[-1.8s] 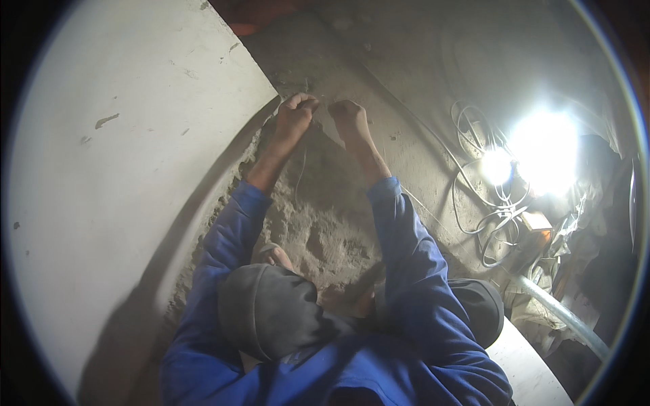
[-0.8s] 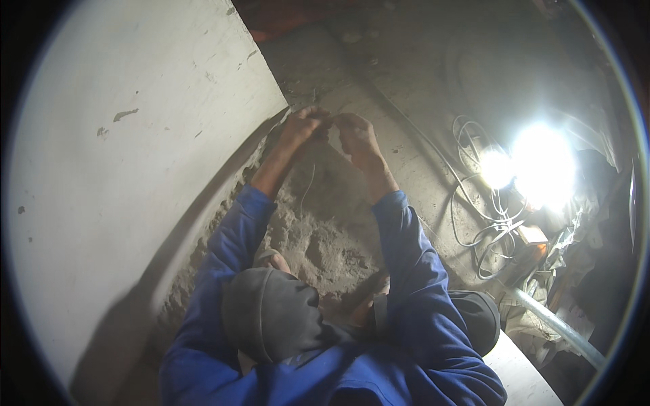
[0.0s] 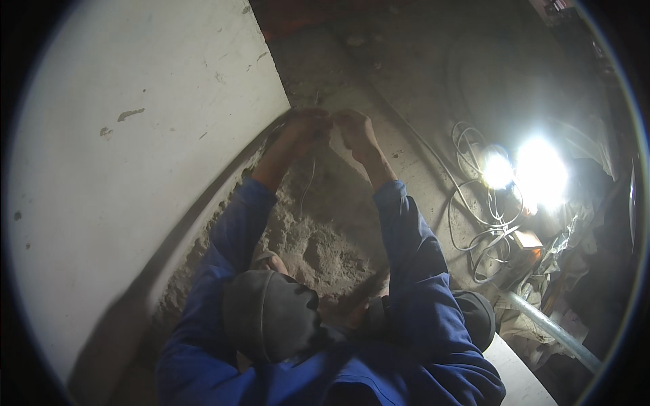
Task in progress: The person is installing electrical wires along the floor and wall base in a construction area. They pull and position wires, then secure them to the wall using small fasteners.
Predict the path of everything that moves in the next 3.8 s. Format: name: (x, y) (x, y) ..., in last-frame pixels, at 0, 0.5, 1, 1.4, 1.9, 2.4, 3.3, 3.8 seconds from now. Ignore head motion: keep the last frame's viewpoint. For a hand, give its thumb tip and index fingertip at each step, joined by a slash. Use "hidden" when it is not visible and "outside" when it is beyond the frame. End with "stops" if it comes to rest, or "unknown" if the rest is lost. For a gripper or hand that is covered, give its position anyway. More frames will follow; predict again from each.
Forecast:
thin white wire: (312, 175) (315, 178) (310, 174) (309, 178) (307, 179) (311, 177) (330, 180) (324, 197)
left hand: (326, 131)/(327, 117) (329, 134)/(331, 127) (325, 126)/(330, 117) (322, 121)/(326, 112) (310, 123)/(321, 112) (330, 127)/(330, 120) (355, 160)/(361, 151) (352, 170)/(346, 153)
right hand: (338, 117)/(333, 117) (341, 117)/(337, 115) (333, 120)/(331, 119) (333, 120)/(330, 117) (333, 123)/(330, 119) (337, 115)/(333, 112) (329, 104)/(328, 105) (324, 99)/(323, 100)

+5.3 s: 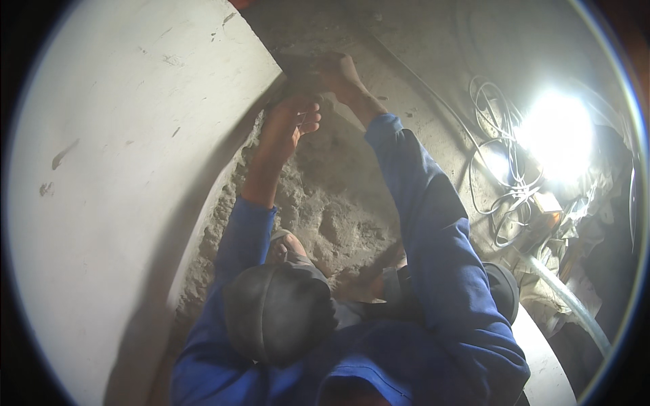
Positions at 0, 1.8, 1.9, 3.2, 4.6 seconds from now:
thin white wire: (300, 127) (304, 122) (304, 121) (250, 146) (288, 82)
left hand: (303, 100)/(310, 96) (305, 134)/(308, 132) (307, 135)/(311, 133) (220, 210)/(225, 204) (301, 92)/(309, 65)
right hand: (314, 66)/(311, 64) (325, 75)/(328, 68) (324, 76)/(328, 68) (312, 61)/(312, 49) (319, 55)/(320, 44)

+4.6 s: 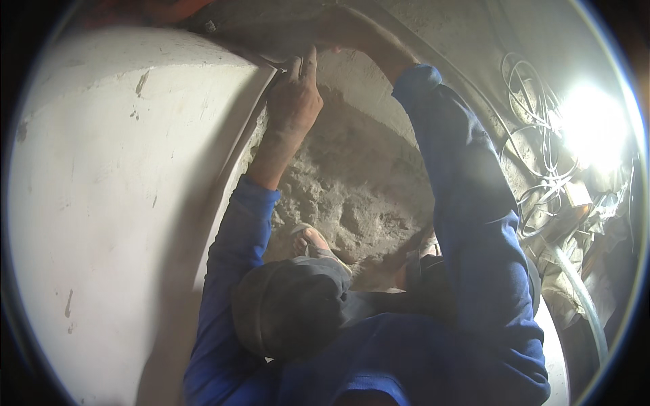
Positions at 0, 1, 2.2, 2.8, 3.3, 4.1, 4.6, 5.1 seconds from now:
thin white wire: (289, 69) (286, 72) (286, 98) (283, 101) (296, 92) (278, 157) (271, 294) (291, 346)
left hand: (305, 80)/(309, 49) (306, 82)/(310, 52) (274, 114)/(257, 93) (280, 124)/(270, 104) (295, 99)/(286, 72) (273, 253)/(273, 243) (276, 373)/(280, 367) (297, 401)/(299, 394)
right hand: (322, 33)/(322, 19) (313, 36)/(311, 19) (322, 103)/(327, 102) (316, 123)/(319, 120) (317, 139)/(320, 133) (439, 116)/(437, 113) (476, 345)/(475, 343) (463, 362)/(466, 353)

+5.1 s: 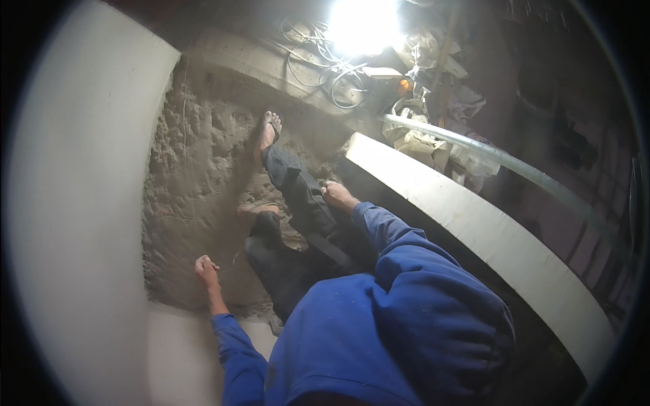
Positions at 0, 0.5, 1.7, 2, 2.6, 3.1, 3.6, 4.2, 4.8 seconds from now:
thin white wire: (190, 193) (206, 227) (238, 237) (238, 241) (227, 255) (203, 285) (193, 308) (175, 315) (161, 295)
left hand: (207, 259)/(209, 257) (222, 281)/(225, 278) (255, 277)/(256, 274) (262, 276)/(265, 274) (254, 286)/(257, 283) (217, 312)/(219, 309) (205, 337)/(206, 335) (188, 332)/(191, 332) (168, 322)/(168, 321)
right hand: (323, 190)/(326, 188) (308, 206)/(314, 203) (305, 209)/(302, 205) (293, 214)/(292, 208) (238, 250)/(243, 243) (186, 254)/(188, 244) (178, 270)/(180, 261) (182, 313)/(182, 306) (168, 282)/(165, 279)

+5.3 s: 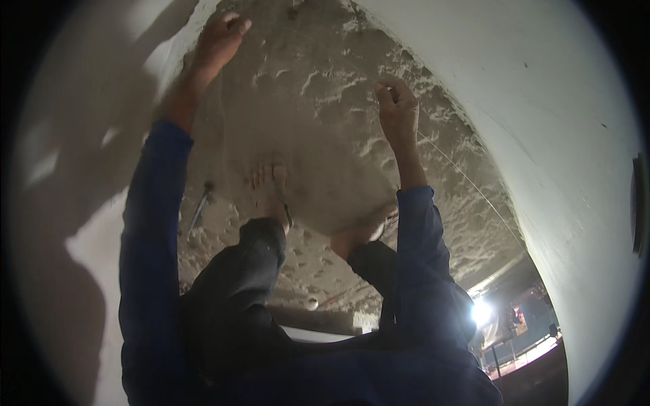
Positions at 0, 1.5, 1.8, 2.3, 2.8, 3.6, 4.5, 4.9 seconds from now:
thin white wire: (437, 149) (433, 134) (439, 130) (443, 134) (450, 146) (450, 143) (455, 148) (459, 153)
left hand: (245, 15)/(239, 17) (346, 38)/(348, 33) (339, 23)/(341, 19) (337, 20)/(337, 23) (368, 47)/(364, 46) (367, 47)/(361, 46) (339, 19)/(339, 16) (364, 49)/(370, 43)
right hand: (380, 86)/(381, 85) (367, 58)/(369, 55) (371, 52)/(371, 47) (381, 46)/(379, 42) (372, 49)/(370, 47) (372, 49)/(371, 43) (380, 55)/(380, 53) (383, 50)/(381, 48)

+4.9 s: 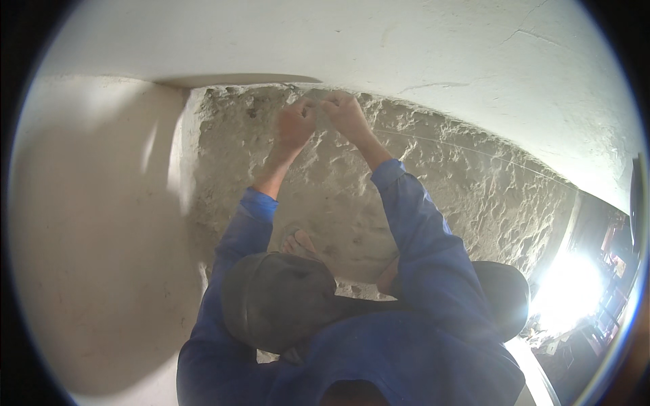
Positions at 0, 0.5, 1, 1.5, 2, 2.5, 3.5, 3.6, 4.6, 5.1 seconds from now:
thin white wire: (437, 141) (434, 143) (432, 141) (435, 144) (434, 143) (436, 144) (420, 138) (418, 136) (413, 128) (412, 134)
left hand: (310, 110)/(313, 103) (317, 107)/(316, 102) (311, 110)/(318, 108) (315, 104)/(318, 101) (317, 105)/(318, 104) (316, 106)/(318, 108) (373, 128)/(378, 128) (372, 127)/(376, 128) (358, 130)/(362, 136) (365, 133)/(365, 138)
right hand: (323, 103)/(324, 102) (322, 104)/(323, 102) (324, 100)/(325, 99) (325, 104)/(325, 107) (321, 108)/(323, 108) (324, 111)/(322, 111) (310, 100)/(311, 100) (307, 100)/(309, 100) (300, 92)/(301, 95) (303, 94)/(303, 95)

